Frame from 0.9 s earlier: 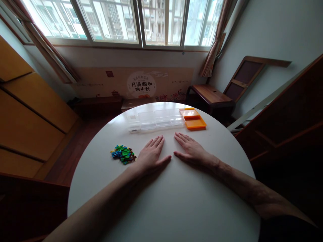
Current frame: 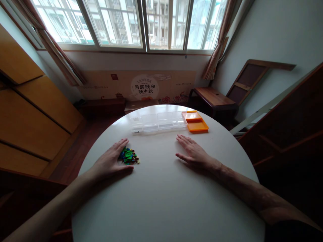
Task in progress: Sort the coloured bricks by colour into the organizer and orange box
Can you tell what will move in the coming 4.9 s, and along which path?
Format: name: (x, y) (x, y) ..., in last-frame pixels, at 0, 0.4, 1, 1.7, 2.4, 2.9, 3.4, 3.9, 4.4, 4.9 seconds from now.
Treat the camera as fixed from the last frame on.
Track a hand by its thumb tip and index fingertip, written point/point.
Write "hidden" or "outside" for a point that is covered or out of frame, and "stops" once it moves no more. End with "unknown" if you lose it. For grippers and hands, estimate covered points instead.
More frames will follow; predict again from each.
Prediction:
pile of small coloured bricks: (129, 157) (145, 152) (171, 145) (164, 144) (166, 145) stops
small green brick: hidden hidden hidden hidden hidden hidden hidden hidden (171, 139) (178, 130)
left hand: (131, 167)/(130, 141) (153, 157)/(150, 141) (176, 150)/(174, 135) (160, 157)/(161, 142) (161, 151)/(161, 146) (160, 150)/(159, 148) (159, 147)/(161, 148) stops

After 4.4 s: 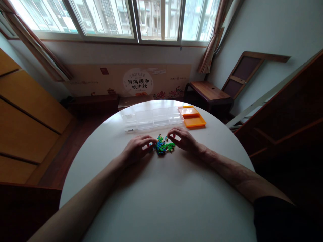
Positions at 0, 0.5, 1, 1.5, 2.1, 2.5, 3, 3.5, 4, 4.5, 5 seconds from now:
small green brick: (167, 136) (174, 127) (185, 122) (195, 118) stops
small green brick: hidden hidden hidden hidden (174, 143) (189, 117) (190, 118) stops
left hand: (154, 145)/(157, 144) (154, 145)/(157, 144) (153, 146)/(157, 144) (154, 145)/(157, 144) (154, 145)/(157, 144) (155, 146)/(156, 145) (155, 146)/(157, 145) (161, 153)/(163, 148) (161, 151)/(162, 150) (159, 148)/(159, 148) (163, 148)/(159, 146)
right hand: (169, 138)/(168, 138) (175, 128)/(174, 128) (198, 112)/(197, 115) (177, 145)/(176, 143) (174, 145)/(173, 144) (189, 117)/(189, 117) (182, 128)/(181, 129) (171, 149)/(170, 148) (170, 147)/(169, 147) (168, 146)/(167, 146) (166, 146)/(165, 145)

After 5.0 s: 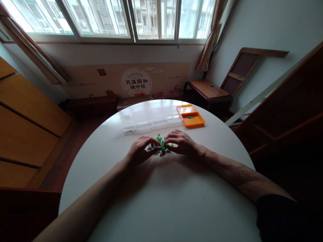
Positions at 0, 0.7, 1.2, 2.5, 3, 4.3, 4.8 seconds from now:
small green brick: (163, 146) (179, 119) (193, 120) stops
small green brick: hidden hidden hidden (168, 145) (176, 124) (190, 122) (190, 122)
left hand: (161, 149)/(157, 147) (155, 144)/(155, 144) (150, 147)/(151, 146) (155, 149)/(155, 150) stops
right hand: (165, 147)/(164, 146) (183, 120)/(183, 122) (190, 118)/(190, 119) (170, 143)/(167, 145) (178, 124)/(177, 125) (165, 149)/(162, 149) (165, 148)/(163, 148)

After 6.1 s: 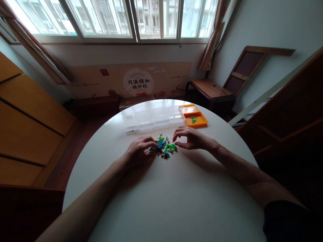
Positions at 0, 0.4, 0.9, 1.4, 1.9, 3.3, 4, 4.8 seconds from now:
left hand: (155, 150)/(158, 149) (154, 149)/(157, 150) (156, 147)/(156, 147) (155, 145)/(156, 145) (154, 143)/(155, 143) (162, 146)/(159, 142) (156, 145)/(155, 142) (157, 145)/(156, 143)
right hand: (176, 144)/(175, 144) (175, 147)/(172, 146) (172, 143)/(171, 143) (176, 131)/(175, 131) (195, 117)/(192, 116) (168, 140)/(169, 140) (180, 133)/(180, 134) (178, 132)/(178, 132)

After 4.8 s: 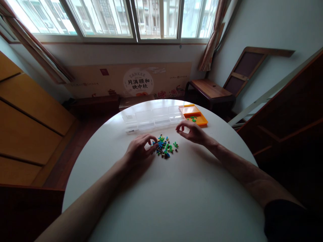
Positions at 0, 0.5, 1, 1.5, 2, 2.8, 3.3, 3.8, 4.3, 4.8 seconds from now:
small green brick: hidden hidden hidden hidden hidden hidden hidden (169, 144) (171, 136) (189, 119)
left hand: (157, 144)/(156, 143) (156, 145)/(155, 143) (157, 145)/(156, 143) (156, 145)/(156, 143) (156, 145)/(156, 143) (158, 149)/(159, 147) (158, 154)/(158, 152) (160, 151)/(160, 152) (160, 150)/(159, 151) (159, 147)/(158, 147)
right hand: (178, 132)/(178, 132) (191, 120)/(190, 119) (177, 144)/(175, 145) (184, 123)/(183, 125) (182, 131)/(181, 131) (179, 131)/(179, 132) (190, 120)/(189, 121) (171, 147)/(167, 147) (174, 136)/(173, 137) (190, 119)/(191, 120)

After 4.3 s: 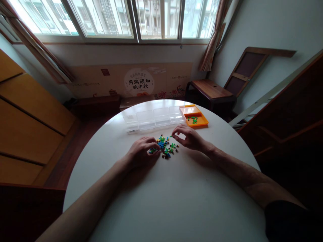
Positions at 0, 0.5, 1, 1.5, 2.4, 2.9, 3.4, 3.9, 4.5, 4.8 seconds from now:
small green brick: (171, 136) (190, 120) hidden hidden hidden hidden hidden hidden hidden hidden
small green brick: hidden hidden hidden hidden hidden hidden (163, 147) (177, 127) (189, 121) (188, 121)
left hand: (160, 150)/(159, 151) (159, 148)/(158, 148) (163, 147)/(161, 144) (165, 151)/(161, 147) (152, 152)/(152, 152) (157, 145)/(158, 144) (162, 149)/(161, 149) (150, 148)/(151, 148) (150, 154)/(148, 152) (149, 152)/(150, 151)
right hand: (174, 137)/(173, 138) (190, 119)/(191, 120) (167, 146)/(167, 144) (165, 149)/(166, 149) (190, 121)/(190, 122) (171, 140)/(171, 140) (164, 148)/(165, 146) (179, 128)/(179, 128) (191, 119)/(192, 121) (190, 121)/(190, 121)

